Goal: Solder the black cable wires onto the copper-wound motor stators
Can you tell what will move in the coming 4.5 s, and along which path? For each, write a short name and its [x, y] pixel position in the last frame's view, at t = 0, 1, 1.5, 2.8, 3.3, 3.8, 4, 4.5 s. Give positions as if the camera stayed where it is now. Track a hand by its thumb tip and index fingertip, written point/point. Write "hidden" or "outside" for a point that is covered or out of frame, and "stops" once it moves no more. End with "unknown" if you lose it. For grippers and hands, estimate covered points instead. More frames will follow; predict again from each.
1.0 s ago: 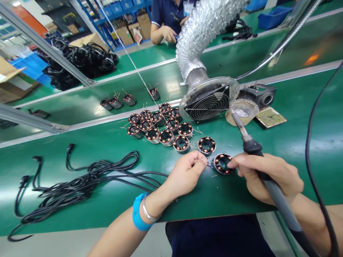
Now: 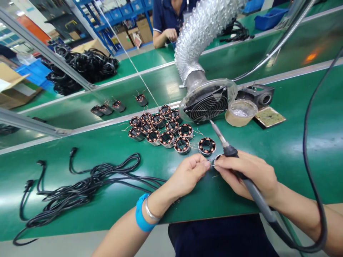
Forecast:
soldering iron: [256, 189] [288, 205] [287, 206] [292, 214] [285, 144] [239, 175] [239, 171] [241, 172]
copper-wound motor stator: [221, 163] [224, 165] [224, 165] [224, 165] [224, 165] [227, 168] stops
left hand: [215, 160]/[204, 171] [212, 164]/[203, 175] [211, 165]/[204, 175] [210, 165]/[203, 175] [211, 166]/[204, 176] [216, 170]/[204, 169] [218, 168]/[209, 173] [212, 163]/[205, 170]

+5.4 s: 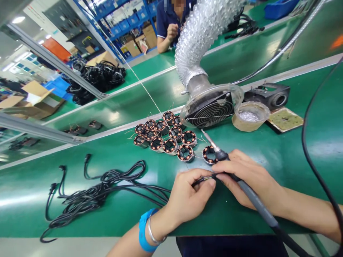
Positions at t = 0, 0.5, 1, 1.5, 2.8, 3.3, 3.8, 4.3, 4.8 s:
soldering iron: [241, 185] [255, 191] [247, 178] [253, 178] hidden hidden [254, 180] [271, 183] [258, 177]
copper-wound motor stator: [235, 184] [236, 185] [247, 217] stops
copper-wound motor stator: [211, 155] [211, 155] [228, 171] [231, 173] hidden hidden [232, 175] stops
black power cable: hidden hidden hidden [100, 199] [86, 206] [81, 209] [50, 242] [90, 242] hidden
left hand: [214, 181]/[218, 183] [200, 169]/[205, 158] [209, 167]/[214, 161] [223, 170]/[213, 177] [141, 199]/[145, 182] [93, 192]/[93, 196] [160, 174]/[158, 178] [189, 171]/[193, 176] [214, 167]/[213, 180]
right hand: [223, 172]/[214, 171] [233, 188]/[229, 177] [229, 181]/[224, 166] [232, 181]/[229, 165] unknown

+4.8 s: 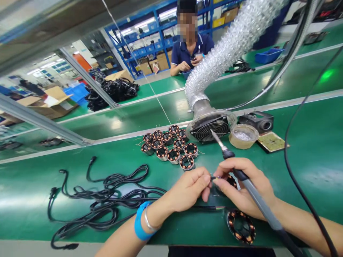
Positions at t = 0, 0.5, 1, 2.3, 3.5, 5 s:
soldering iron: [245, 181] [232, 188] [234, 183] [250, 180] [258, 202] [260, 197]
black power cable: [126, 197] [128, 187] [134, 185] [147, 177] [153, 173] [154, 173]
left hand: [212, 173]/[210, 186] [203, 164]/[204, 174] [209, 175]/[207, 183] [208, 171]/[205, 178] stops
right hand: [218, 177]/[222, 168] [211, 178]/[212, 174] [215, 170]/[208, 169] [228, 169]/[218, 159] [238, 192]/[225, 185] [243, 188]/[231, 182]

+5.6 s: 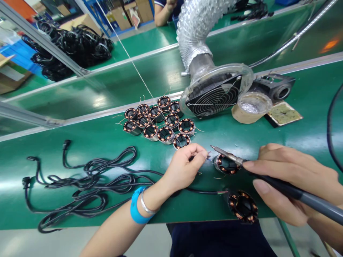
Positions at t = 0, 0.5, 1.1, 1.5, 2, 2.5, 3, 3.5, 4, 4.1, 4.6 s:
soldering iron: [287, 189] [280, 188] [285, 189] [286, 189] [287, 188] [287, 174] [248, 175] [250, 177] [249, 172] [250, 173] [302, 174]
left hand: [208, 152]/[205, 161] [207, 151]/[205, 160] [208, 151]/[205, 160] [208, 152]/[205, 161] [207, 152]/[204, 160] [208, 152]/[205, 162] [211, 160]/[208, 168] [211, 157]/[207, 170] [208, 157]/[204, 165] stops
right hand: [257, 174]/[244, 169] [253, 175]/[240, 170] [257, 177]/[246, 170] [256, 175]/[244, 168] [259, 175]/[244, 167] [254, 160]/[256, 144] [222, 157]/[211, 156] [220, 160]/[212, 158] [222, 156]/[215, 153] [224, 158]/[216, 156] [266, 163]/[259, 159]

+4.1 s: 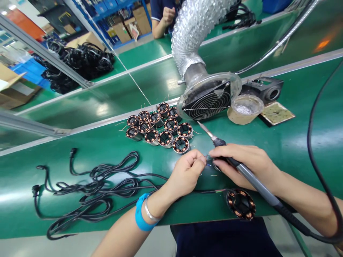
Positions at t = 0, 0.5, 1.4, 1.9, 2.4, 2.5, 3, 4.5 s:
soldering iron: [244, 171] [288, 168] [273, 207] [276, 209] [273, 211] [278, 211] [282, 208] [250, 185]
left hand: [206, 157]/[202, 166] [207, 156]/[203, 167] [207, 157]/[202, 167] [206, 157]/[203, 167] [206, 157]/[202, 168] [206, 157]/[202, 168] [206, 157]/[201, 168] [212, 164]/[208, 179]
right hand: [221, 157]/[212, 156] [258, 160]/[250, 156] [246, 191]/[235, 184] [252, 191]/[241, 185] [249, 192]/[239, 185] [252, 192]/[242, 185] [254, 189]/[246, 183] [222, 166]/[214, 169]

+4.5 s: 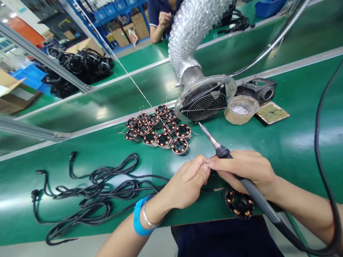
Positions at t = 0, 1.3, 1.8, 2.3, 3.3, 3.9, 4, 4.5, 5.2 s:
soldering iron: [247, 183] [248, 170] [281, 173] [283, 178] [280, 221] [280, 219] [283, 219] [291, 210] [268, 161]
left hand: [210, 163]/[207, 179] [213, 161]/[200, 169] [208, 165]/[202, 173] [209, 166]/[204, 174] stops
right hand: [220, 166]/[211, 168] [223, 160]/[219, 155] [254, 167]/[242, 150] [255, 172]/[245, 170] [255, 201]/[237, 199] [257, 201]/[239, 197] [260, 202]/[241, 199] [259, 186]/[242, 182] [242, 142]/[235, 138]

